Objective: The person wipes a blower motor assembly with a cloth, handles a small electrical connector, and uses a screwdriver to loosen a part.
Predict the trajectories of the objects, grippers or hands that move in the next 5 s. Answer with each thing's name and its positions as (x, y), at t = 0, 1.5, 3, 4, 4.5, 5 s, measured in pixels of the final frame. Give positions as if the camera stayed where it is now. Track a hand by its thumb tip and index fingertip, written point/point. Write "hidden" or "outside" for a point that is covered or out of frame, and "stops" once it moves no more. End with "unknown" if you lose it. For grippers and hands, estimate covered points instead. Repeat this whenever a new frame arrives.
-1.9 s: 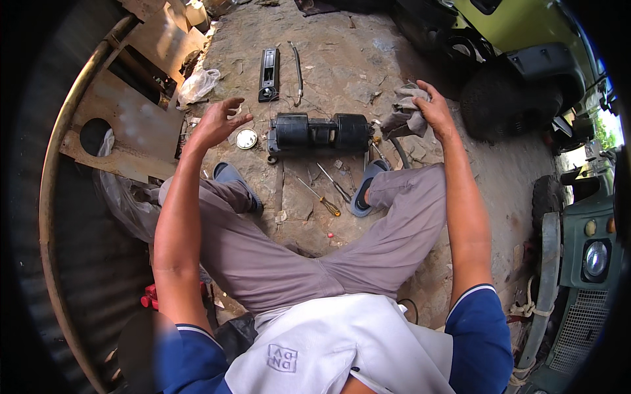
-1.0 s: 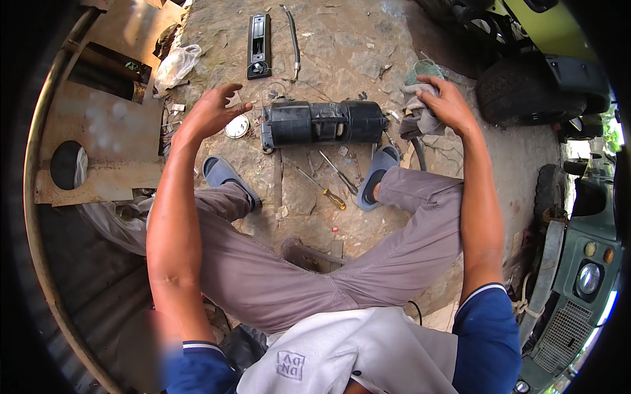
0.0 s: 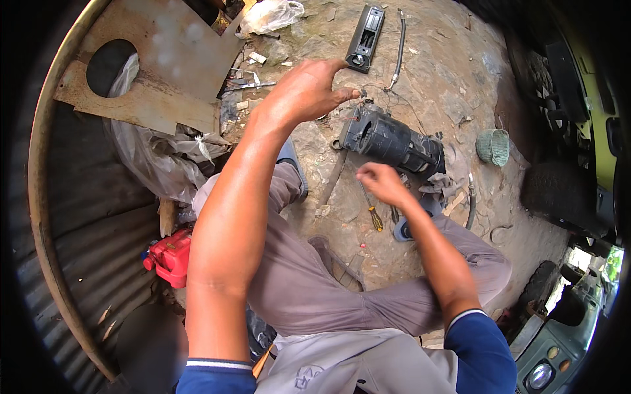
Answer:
left hand: (358, 96)/(341, 66) (264, 94)/(254, 77) (264, 106)/(251, 84) (261, 107)/(249, 85) (258, 108)/(246, 86) (254, 109)/(242, 86)
right hand: (360, 175)/(361, 174) (320, 120)/(323, 128) (322, 125)/(331, 119) (326, 125)/(328, 120) (324, 125)/(329, 122) (314, 109)/(320, 107)

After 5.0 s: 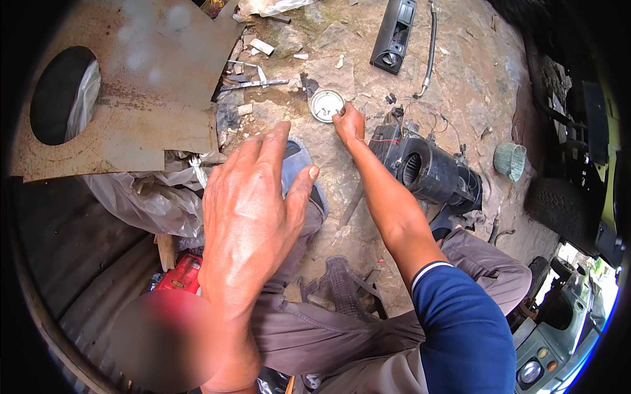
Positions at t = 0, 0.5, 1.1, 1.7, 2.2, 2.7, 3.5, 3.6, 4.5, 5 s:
right hand: (336, 115)/(342, 111) (349, 143)/(354, 142) (344, 135)/(356, 135) (341, 122)/(349, 122) (349, 131)/(357, 126) (350, 131)/(354, 127) (346, 128)/(352, 125) (347, 130)/(353, 128) (344, 118)/(346, 119) (352, 131)/(358, 131)

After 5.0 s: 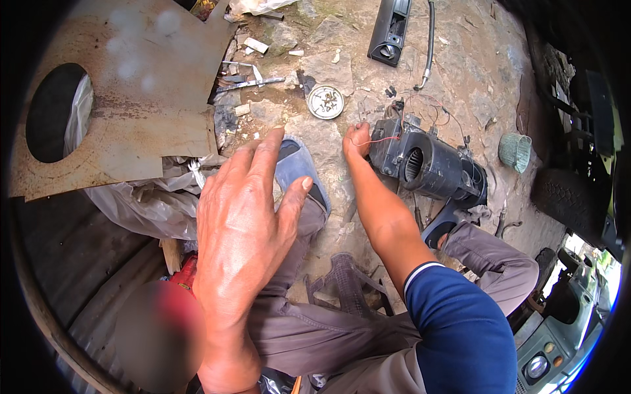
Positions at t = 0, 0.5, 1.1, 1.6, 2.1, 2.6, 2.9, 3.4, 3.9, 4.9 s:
left hand: (297, 185)/(271, 136) (299, 183)/(274, 132) (301, 185)/(276, 134) (299, 185)/(273, 135) (298, 189)/(274, 135) (296, 190)/(275, 136) (299, 184)/(280, 130) (328, 179)/(309, 122) (369, 174)/(362, 118) (436, 213)/(436, 169)
right hand: (353, 126)/(359, 126) (352, 127)/(355, 125) (351, 129)/(357, 126) (351, 135)/(359, 136) (338, 118)/(347, 119) (359, 120)/(368, 120) (351, 120)/(351, 124) (341, 180)/(340, 184) (416, 194)/(418, 194) (406, 194)/(410, 192)

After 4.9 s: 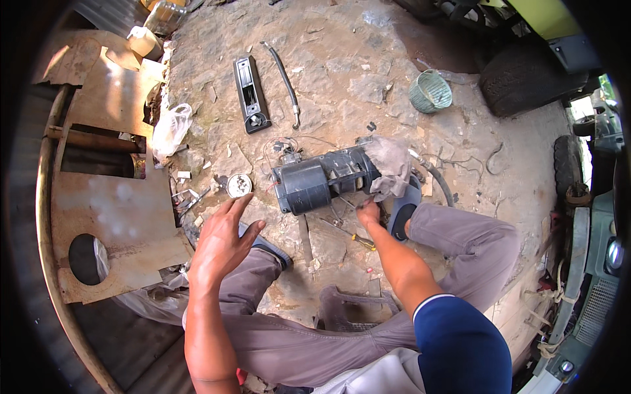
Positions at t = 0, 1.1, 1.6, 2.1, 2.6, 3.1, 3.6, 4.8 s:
grey cloth rag: (388, 165) (387, 161) (424, 189) (330, 263) (353, 253) (375, 229) (375, 249) (344, 252)
small white electrical connector: hidden (313, 209) (322, 202) (327, 207) (332, 212) (338, 218) (318, 205) hidden
left hand: (263, 225)/(250, 198) (319, 238)/(332, 229) (319, 236)/(333, 227) (353, 238)/(360, 236) (340, 234)/(343, 232) (352, 250)/(361, 246) (325, 242)/(331, 231) (329, 234)/(343, 225)
right hand: (357, 208)/(362, 204) (394, 158)/(404, 153) (432, 153)/(436, 149) (357, 230)/(340, 222) (370, 219)/(347, 209) (391, 190)/(371, 202) (386, 196)/(370, 211) (340, 237)/(343, 230)

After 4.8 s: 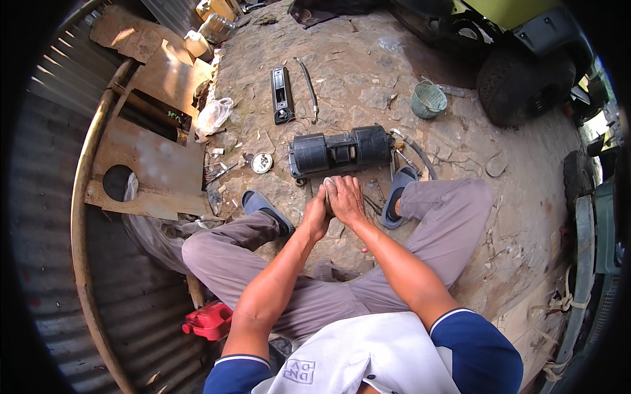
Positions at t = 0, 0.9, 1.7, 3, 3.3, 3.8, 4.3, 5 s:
grey cloth rag: (328, 189) (336, 200) (323, 191) (359, 185) (363, 184) (333, 234) (332, 181) (338, 179)
small white electrical connector: hidden (330, 188) hidden (326, 193) (317, 187) (297, 182) (307, 177) (302, 177)
left hand: (322, 184)/(335, 183) (325, 189)/(337, 191) (308, 175)/(323, 187) (315, 180)/(330, 190) (310, 181)/(320, 178) (294, 182)/(303, 178) (299, 174)/(305, 174) (298, 175)/(299, 168)
right hand: (328, 183)/(333, 182) (341, 175)/(339, 183) (325, 182)/(332, 183) (362, 161)/(359, 170) (361, 157)/(361, 164) (318, 210)/(322, 206) (334, 173)/(337, 163) (354, 158)/(347, 160)

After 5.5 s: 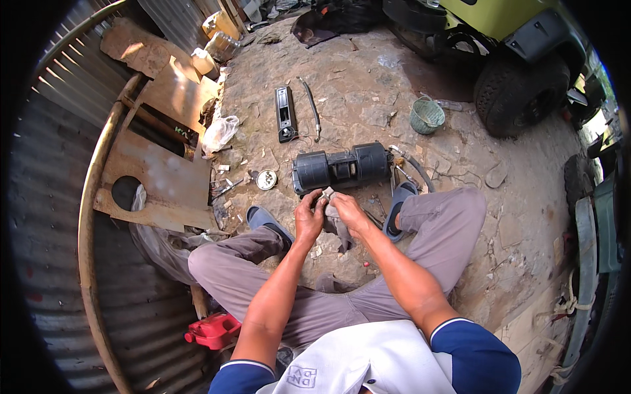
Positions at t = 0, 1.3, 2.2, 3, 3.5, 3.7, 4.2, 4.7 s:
grey cloth rag: (336, 217) (352, 199) (326, 221) (329, 216) (323, 214) (330, 202) (342, 218) (328, 212)
small white electrical connector: (322, 198) (301, 195) hidden (301, 200) hidden hidden hidden hidden
left hand: (324, 201)/(321, 192) (294, 192)/(298, 186) (301, 188)/(317, 198) (281, 183)/(309, 184) (313, 192)/(313, 190) (316, 193)/(313, 187) (314, 190)/(319, 184) (297, 188)/(323, 191)
right hand: (332, 202)/(325, 203) (355, 183)/(348, 182) (315, 214)/(318, 202) (333, 193)/(334, 194) (321, 199)/(325, 199) (325, 196)/(330, 194) (340, 190)/(344, 195) (314, 201)/(318, 193)

